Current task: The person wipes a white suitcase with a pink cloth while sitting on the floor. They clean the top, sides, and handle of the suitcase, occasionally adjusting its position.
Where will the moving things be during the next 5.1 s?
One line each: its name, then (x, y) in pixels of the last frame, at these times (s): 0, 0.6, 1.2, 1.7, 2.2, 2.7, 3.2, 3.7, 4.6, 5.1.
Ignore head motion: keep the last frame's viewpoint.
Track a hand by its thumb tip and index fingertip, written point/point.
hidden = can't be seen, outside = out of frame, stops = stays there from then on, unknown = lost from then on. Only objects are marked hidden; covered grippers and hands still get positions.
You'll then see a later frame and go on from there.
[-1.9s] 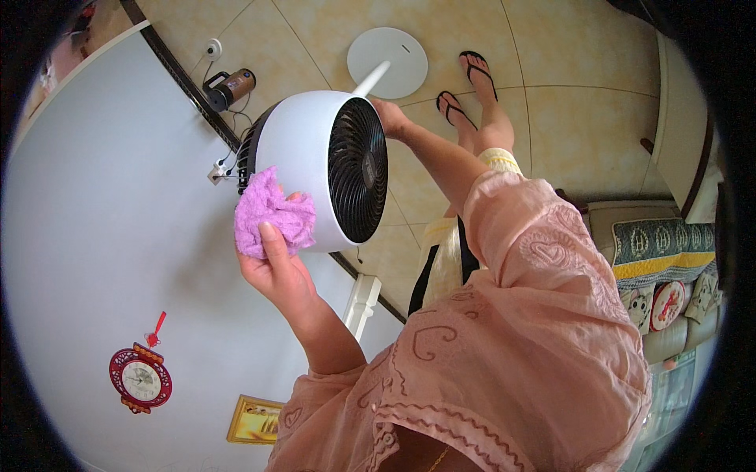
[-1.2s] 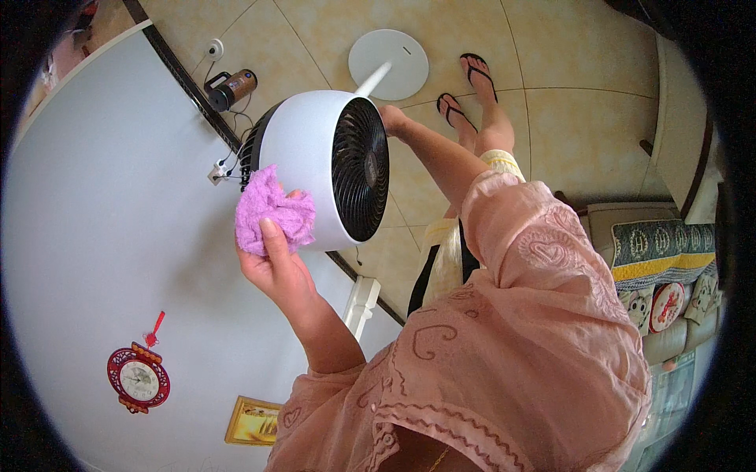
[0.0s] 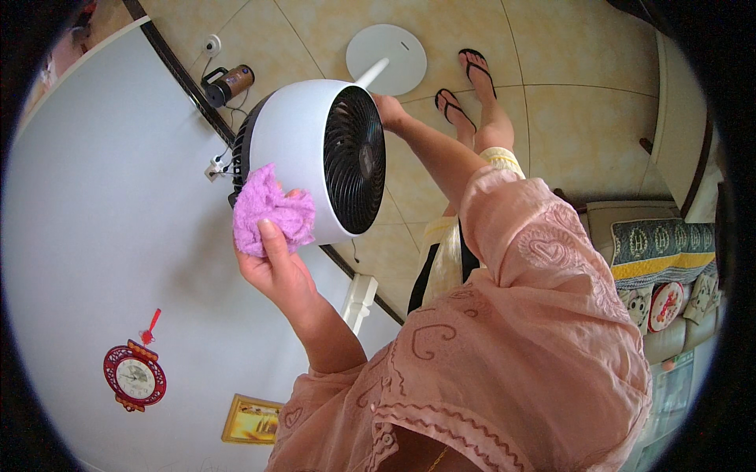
pink cloth: (272, 209) (273, 210) (270, 206) (267, 203) (267, 204) (270, 202) (267, 177) (265, 110) outside hidden
right hand: (357, 118)/(363, 107) (356, 118)/(361, 104) (358, 116)/(363, 104) (359, 114)/(361, 101) (357, 114)/(362, 103) (361, 103)/(370, 108) (270, 194)/(240, 154) (287, 117)/(262, 108) unknown

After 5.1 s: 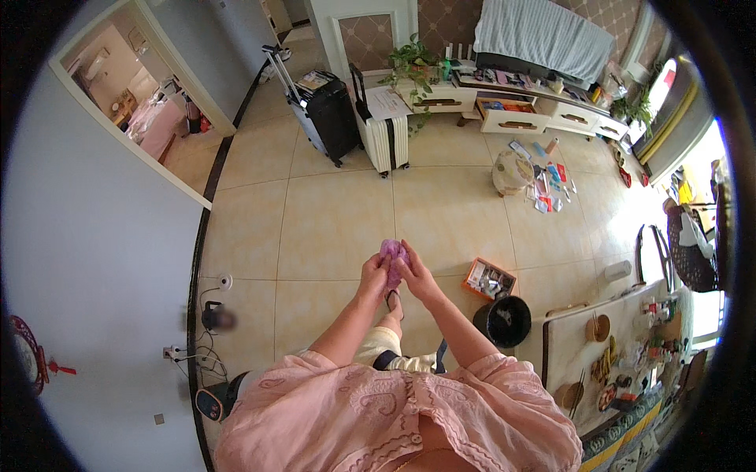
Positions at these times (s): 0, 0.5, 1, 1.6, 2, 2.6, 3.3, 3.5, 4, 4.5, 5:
pink cloth: (393, 260) (403, 165) (391, 125) (347, 107) (349, 107) (350, 104) (356, 106) (354, 104) (353, 110) (387, 143) (440, 160)
white suitcase with black handle: (385, 136) (385, 136) (385, 136) (385, 136) (385, 136) (381, 126) (379, 117) (377, 116) (382, 119) (406, 142) (436, 157)
flat white box with label: (384, 103) (384, 103) (384, 103) (384, 103) (384, 103) (380, 83) (314, 84) (317, 102) hidden hidden hidden
left hand: (389, 253)/(395, 253) (398, 160)/(403, 163) (386, 125)/(389, 125) (344, 106)/(341, 105) (344, 101)/(346, 109) (355, 98)/(357, 107) (362, 99)/(363, 109) (361, 98)/(361, 108) (360, 104)/(362, 114) (381, 136)/(384, 143) (428, 155)/(432, 160)
right hand: (398, 260)/(403, 241) (418, 164)/(412, 165) (403, 120)/(400, 126) (412, 116)/(410, 120) (414, 142)/(413, 144) (402, 95)/(401, 97) (324, 85)/(326, 88) (321, 89)/(324, 94) (410, 102)/(409, 106) (429, 114)/(428, 119) (423, 131)/(421, 137)

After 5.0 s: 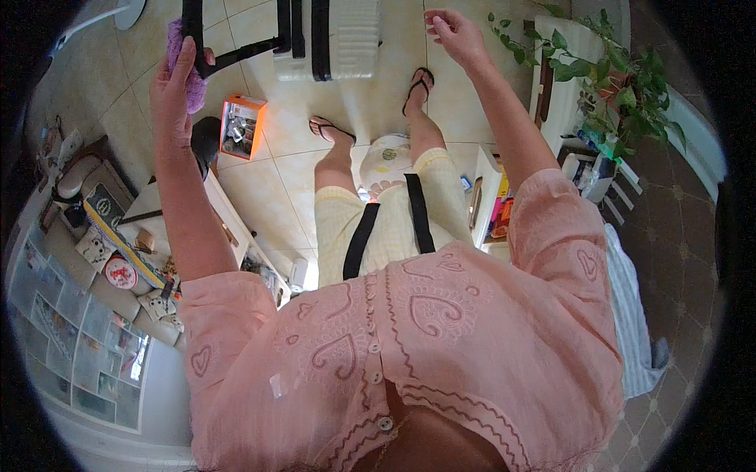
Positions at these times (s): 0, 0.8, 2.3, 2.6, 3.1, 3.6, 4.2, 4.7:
pink cloth: (187, 68) (238, 73) (333, 74) (275, 92) (306, 89) (313, 95) (327, 99) (326, 109)
white suitcase with black handle: (324, 38) (312, 47) (327, 76) (319, 79) (323, 71) (327, 115) stops
left hand: (189, 40)/(202, 45) (250, 74)/(233, 72) (352, 83)/(340, 66) (294, 97)/(280, 89) (313, 98)/(312, 88) (290, 109)/(304, 83) (279, 116)/(277, 108) (289, 120)/(279, 109)
right hand: (431, 18)/(426, 15) (357, 30)/outside (380, 28)/(371, 13) (367, 34)/(360, 18) (366, 25)/(358, 12) (324, 96)/(319, 73) (353, 82)/(351, 70) (360, 94)/(353, 76)

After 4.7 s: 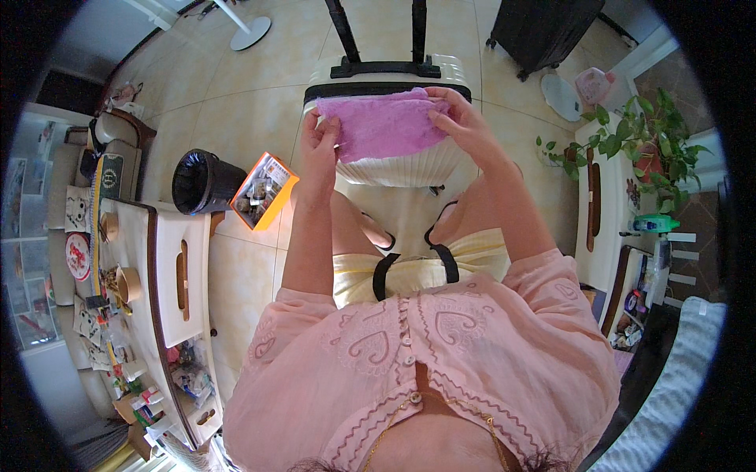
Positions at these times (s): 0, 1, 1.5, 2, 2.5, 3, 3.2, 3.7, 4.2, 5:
pink cloth: (383, 125) (394, 138) (389, 139) (338, 107) (352, 124) (344, 126) (339, 126) (368, 110) (331, 119) (345, 116)
white suitcase with black handle: (387, 114) (387, 114) (387, 114) (387, 115) (388, 112) (392, 113) (387, 113) (390, 113) (389, 112) (410, 106)
left hand: (336, 120)/(331, 108) (381, 131)/(388, 118) (401, 160)/(381, 133) (365, 128)/(354, 105) (376, 150)/(361, 125) (347, 147)/(348, 131) (338, 146)/(340, 127) (375, 127)/(378, 113) (340, 138)/(337, 122) (345, 129)/(342, 118)
right hand: (429, 109)/(424, 98) (413, 139)/(407, 119) (398, 130)/(391, 129) (391, 115)/(386, 87) (400, 111)/(390, 85) (404, 110)/(395, 85) (409, 97)/(406, 83) (392, 89)/(387, 75) (392, 108)/(388, 81) (414, 95)/(416, 67)

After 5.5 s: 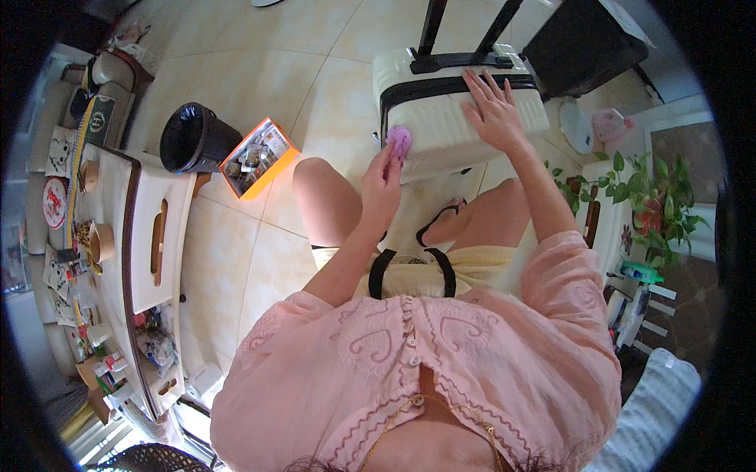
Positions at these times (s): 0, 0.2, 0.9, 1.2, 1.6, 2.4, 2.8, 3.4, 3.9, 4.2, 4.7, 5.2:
pink cloth: (399, 142) (380, 89) (396, 112) (372, 101) (413, 131) (398, 122) (396, 126) (393, 130) (355, 92) (355, 87) (361, 72) (346, 87)
white suitcase with black handle: (451, 110) (458, 111) (442, 110) (411, 98) (432, 94) (418, 105) (414, 109) (413, 111) (422, 111) stops
left hand: (393, 158)/(390, 143) (383, 109)/(379, 90) (390, 134)/(396, 115) (368, 120)/(374, 97) (406, 157)/(417, 136) (396, 140)/(399, 122) (389, 144)/(397, 132) (386, 147)/(395, 132) (360, 105)/(361, 89) (367, 106)/(367, 89) (364, 80)/(361, 64) (356, 97)/(352, 77)
right hand: (465, 104)/(466, 73) (474, 107)/(470, 77) (445, 118)/(448, 80) (423, 106)/(439, 80) (429, 78)/(455, 62) (446, 98)/(440, 76) (439, 89)/(434, 70) (444, 91)/(431, 67) (448, 95)/(439, 73) (458, 89)/(449, 69) (454, 84)/(447, 65) (455, 83)/(447, 65)

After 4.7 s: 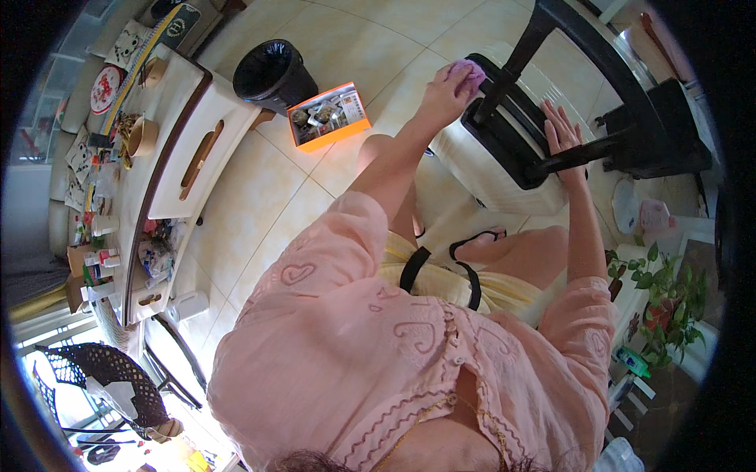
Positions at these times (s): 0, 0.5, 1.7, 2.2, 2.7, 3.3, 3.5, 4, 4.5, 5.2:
pink cloth: (468, 77) (449, 85) (446, 99) (394, 80) (396, 93) (393, 114) (422, 100) (440, 65) (457, 103) (527, 71)
white suitcase with black handle: (510, 130) (510, 131) (503, 153) (464, 127) (447, 121) (459, 110) (461, 107) (441, 114) (424, 110) (428, 110)
left hand: (468, 86)/(471, 70) (455, 98)/(459, 78) (450, 110)/(452, 93) (416, 102)/(414, 81) (399, 112)/(403, 104) (392, 116)/(396, 107) (418, 113)/(420, 98) (443, 80)/(446, 70) (443, 123)/(455, 102) (495, 147)/(484, 105)
right hand: (546, 124)/(544, 105) (546, 123)/(544, 104) (541, 139)/(542, 118) (493, 126)/(499, 101) (484, 105)/(489, 82) (492, 104)/(502, 86) (487, 105)/(502, 87) (413, 153)/(430, 120) (458, 124)/(463, 94) (512, 74)/(517, 64)

